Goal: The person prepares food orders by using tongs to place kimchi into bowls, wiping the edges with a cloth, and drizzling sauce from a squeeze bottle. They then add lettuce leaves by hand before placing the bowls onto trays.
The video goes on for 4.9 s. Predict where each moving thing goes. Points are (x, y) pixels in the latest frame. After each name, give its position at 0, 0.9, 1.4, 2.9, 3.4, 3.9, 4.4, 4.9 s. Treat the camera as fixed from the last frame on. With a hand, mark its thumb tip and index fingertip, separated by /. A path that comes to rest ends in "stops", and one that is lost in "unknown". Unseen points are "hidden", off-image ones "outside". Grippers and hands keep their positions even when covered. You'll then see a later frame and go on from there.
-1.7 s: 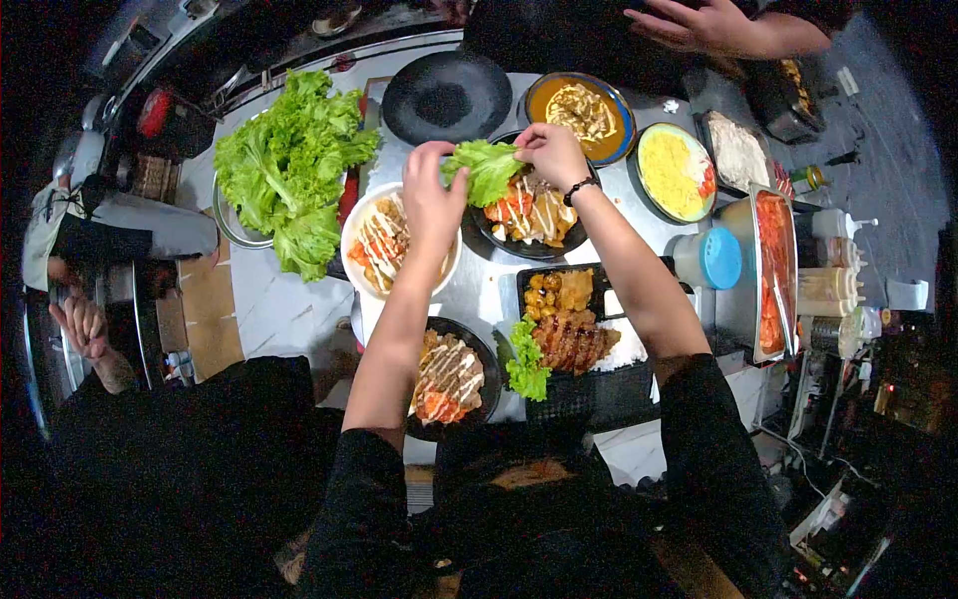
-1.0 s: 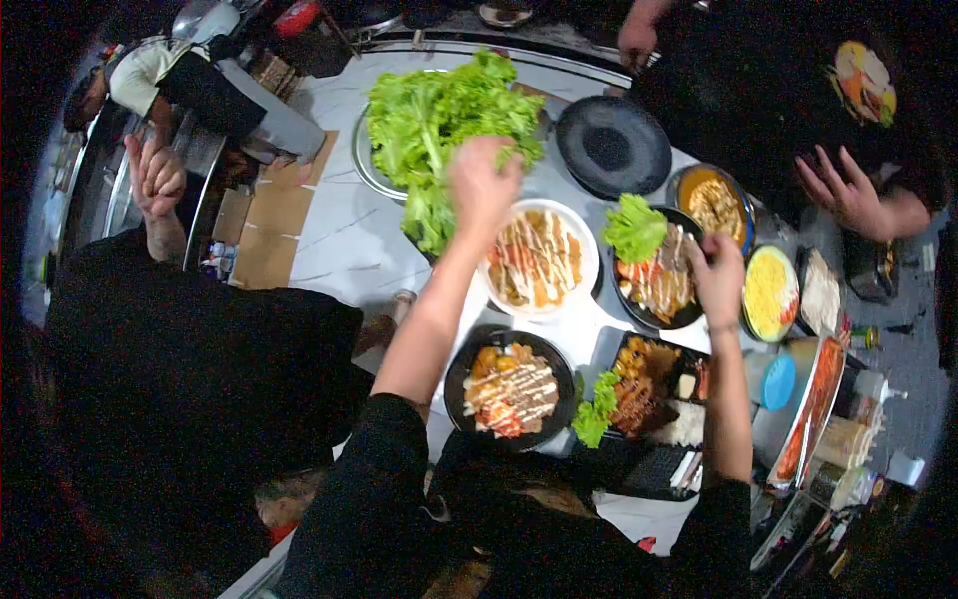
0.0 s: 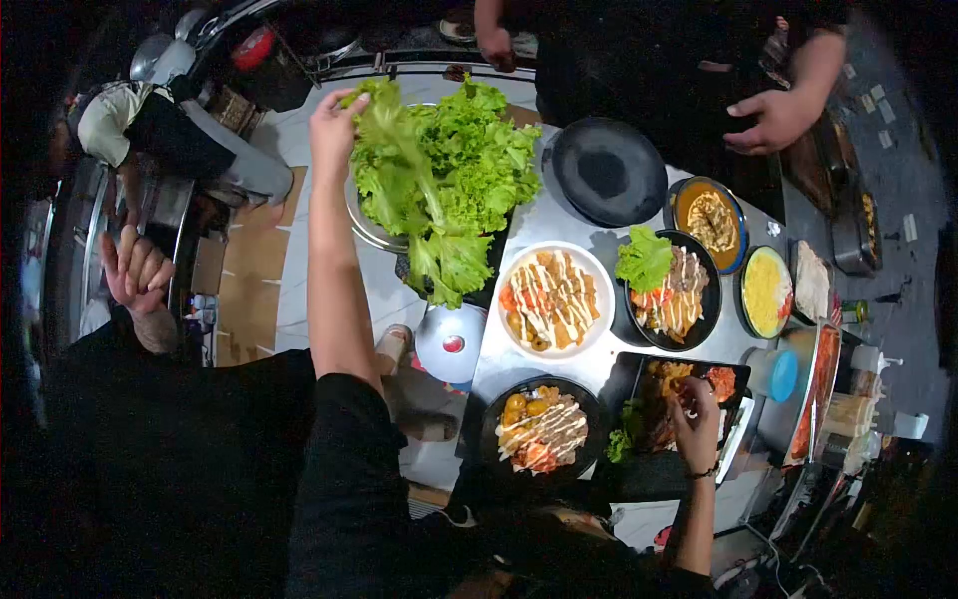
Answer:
green lettuce leaf: (383, 127) (581, 331) (553, 411) (542, 383) (538, 391) stops
large green lettuce leaf: hidden hidden hidden hidden hidden hidden (496, 116) (400, 40)
left hand: (366, 93)/(358, 90) (576, 360)/(584, 315) (572, 433)/(563, 379) (536, 381)/(538, 356) (529, 393)/(525, 357) (430, 141)/(434, 126) (497, 100)/(493, 83) (365, 34)/(370, 23)
right hand: (677, 396)/(685, 381) (585, 382)/(570, 382) (595, 433)/(588, 421) (579, 409)/(580, 406) (578, 405)/(584, 405) (625, 433)/(638, 419) (639, 425)/(650, 406) (624, 369)/(632, 350)

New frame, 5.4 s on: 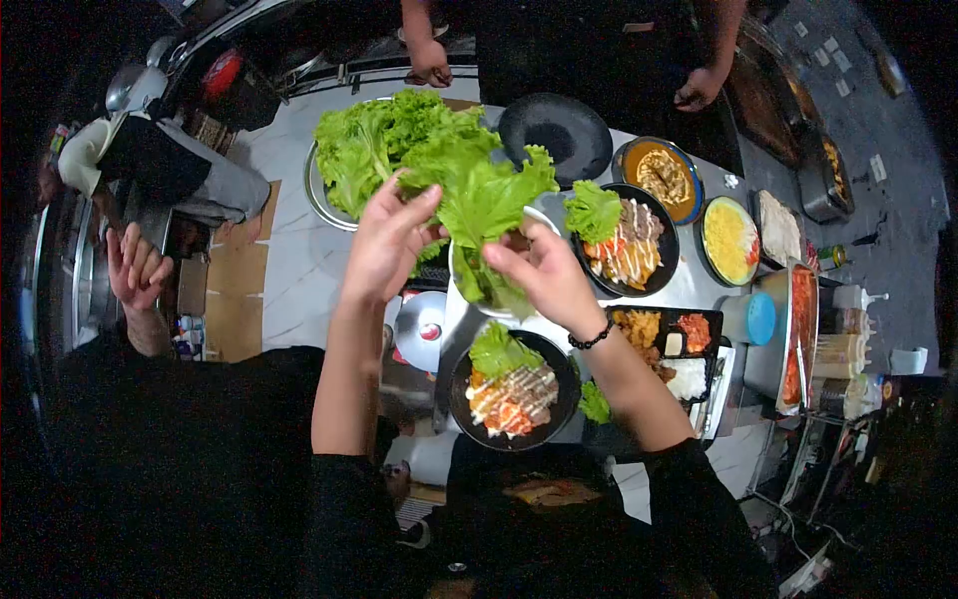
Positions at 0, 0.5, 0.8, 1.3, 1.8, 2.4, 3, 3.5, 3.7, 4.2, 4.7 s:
large green lettuce leaf: (482, 195) (624, 363) (669, 381) (646, 424) (580, 454) (520, 365) (526, 292) (528, 274) (530, 272) (537, 275) (516, 308)
left hand: (435, 185)/(438, 165) (630, 349)/(637, 301) (700, 394)/(708, 344) (660, 446)/(664, 410) (615, 447)/(601, 398) (552, 346)/(530, 324) (520, 314)/(503, 294) (526, 304)/(516, 285) (526, 303)/(521, 288) (553, 314)/(534, 282) (592, 520)/(586, 499)
right hand: (487, 248)/(485, 228) (655, 376)/(637, 362) (703, 389)/(683, 377) (678, 437)/(669, 418) (608, 430)/(606, 417) (553, 329)/(552, 313) (549, 271)/(554, 259) (551, 248)/(555, 236) (556, 245)/(556, 239) (612, 285)/(615, 269) (682, 494)/(678, 487)

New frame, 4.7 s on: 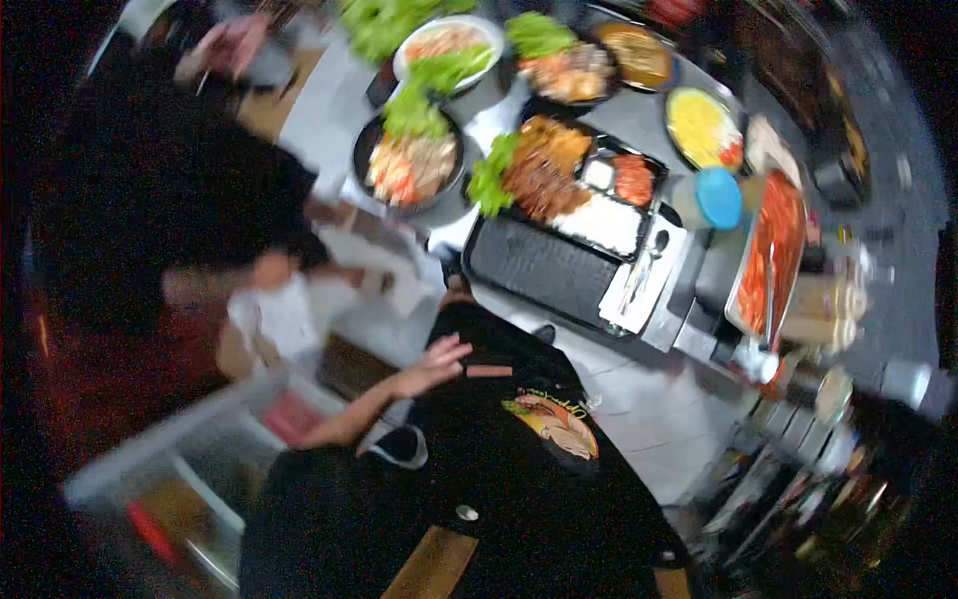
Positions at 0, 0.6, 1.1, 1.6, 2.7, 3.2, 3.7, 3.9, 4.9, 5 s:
green lettuce leaf: (413, 112) (413, 112) (413, 112) (413, 112) (400, 125) (313, 175) (336, 157) (340, 150) (347, 129) (347, 129)
large green lettuce leaf: (449, 67) (449, 67) (449, 67) (449, 67) (449, 67) (449, 67) (449, 67) (449, 67) (440, 85) (441, 86)
black bowl of sauced meat and kimchi: (409, 159) (409, 159) (409, 159) (409, 159) (403, 164) (333, 206) (343, 188) (343, 188) (352, 166) (352, 166)
white bowl of sauced food: (448, 54) (448, 54) (448, 54) (448, 54) (448, 54) (448, 54) (448, 54) (448, 54) (440, 72) (438, 73)
wet black serving tray: hidden (497, 234) (476, 236) (479, 280) (366, 382) (324, 328) (345, 278) (347, 274) (351, 263) (354, 267)
left hand: (459, 367)/(465, 344) (454, 383)/(447, 377) (452, 400)/(446, 396) (441, 338)/(444, 333) (374, 464)/(362, 450) (330, 398)/(316, 385) (339, 360)/(327, 345) (340, 356)/(329, 340) (344, 351)/(342, 346) (346, 349)/(335, 337)
right hand: (582, 395)/(582, 388) (540, 302)/(542, 300) (500, 223)/(497, 226) (543, 282)/(540, 280) (422, 181)/(426, 182) (378, 215)/(378, 217) (363, 212)/(378, 206) (362, 214)/(383, 205) (463, 86)/(467, 88) (465, 85)/(469, 86)

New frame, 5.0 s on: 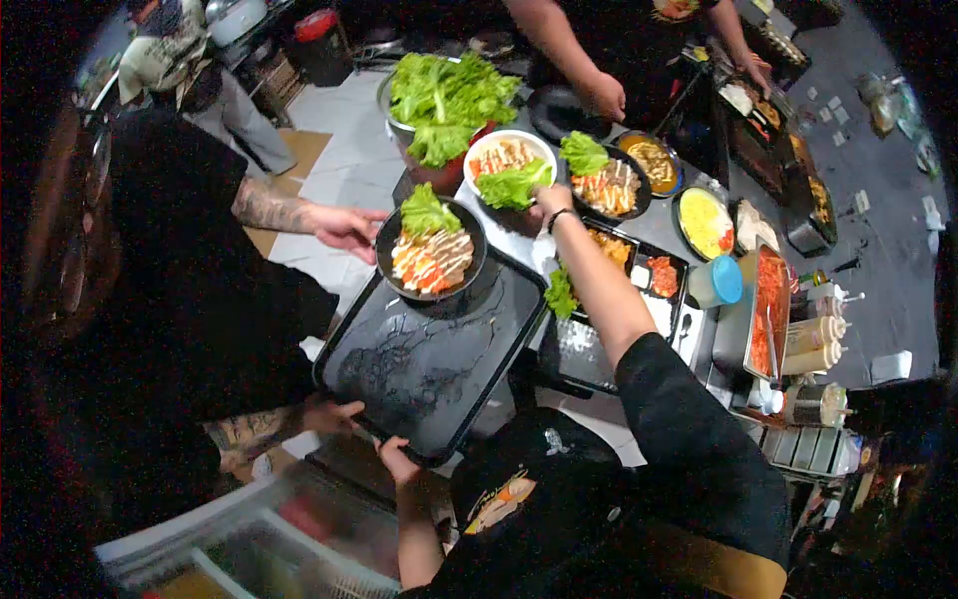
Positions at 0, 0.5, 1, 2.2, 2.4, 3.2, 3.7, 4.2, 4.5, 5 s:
green lettuce leaf: (427, 211) (427, 211) (427, 211) (454, 228) stops
black bowl of sauced meat and kimchi: (431, 250) (431, 250) (431, 250) (449, 276) (454, 288) stops
wet black serving tray: (431, 352) (430, 352) (431, 354) (441, 504) (469, 492) (541, 387) (555, 359) (543, 356) stops
large black serving tray: hidden hidden hidden hidden hidden (532, 409) (512, 410) (504, 418) (502, 421) (482, 456)
left hand: (398, 436)/(381, 423) (403, 433)/(378, 415) (404, 437)/(375, 416) (426, 556)/(413, 544) (443, 535)/(435, 520) (521, 474)/(518, 466) (535, 451)/(520, 453) (534, 445)/(521, 447) (529, 445)/(518, 442) (496, 488)/(483, 489)
right hand: (534, 186)/(537, 187) (537, 189)/(540, 191) (515, 215)/(514, 215) (483, 277)/(482, 279) (506, 435)/(510, 418) (590, 437)/(584, 424) (576, 410)/(574, 389) (553, 401)/(552, 385) (563, 390)/(560, 374) (565, 375)/(562, 359)

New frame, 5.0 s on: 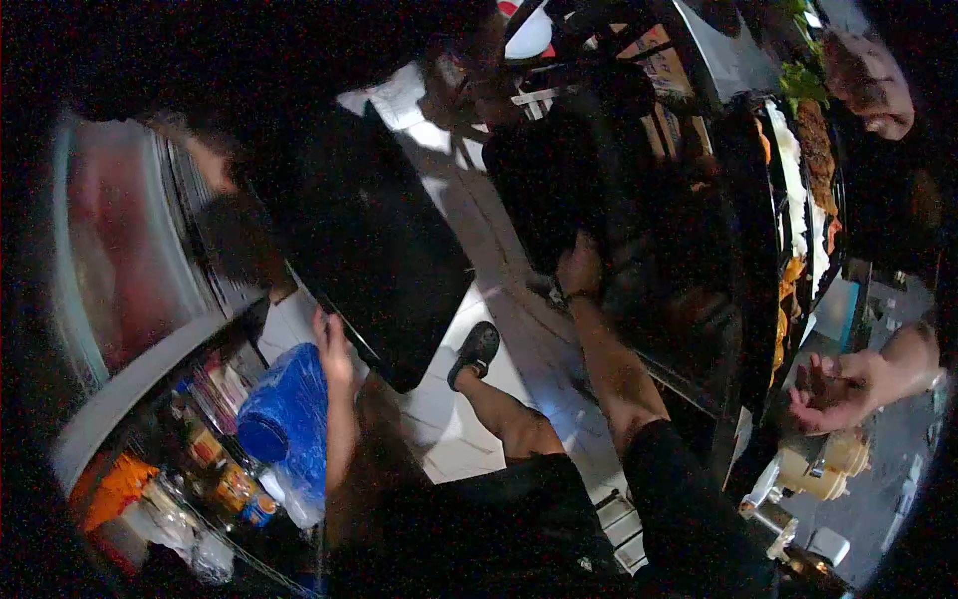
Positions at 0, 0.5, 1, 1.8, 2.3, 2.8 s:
wet black serving tray: (561, 195) (575, 175) (583, 201) (331, 383) (436, 312) (590, 398)
large black serving tray: (367, 247) outside stops
left hand: (340, 318)/(321, 305) (341, 375)/(331, 367) (405, 346)/(407, 338) (143, 425)/(151, 389) (191, 295)/(242, 292) (281, 424)/(273, 414)
right hand: (568, 247)/(582, 226) (557, 221)/(557, 210) (570, 260)/(581, 238) (549, 496)/(553, 462) (561, 363)/(559, 358) (569, 315)/(573, 316)

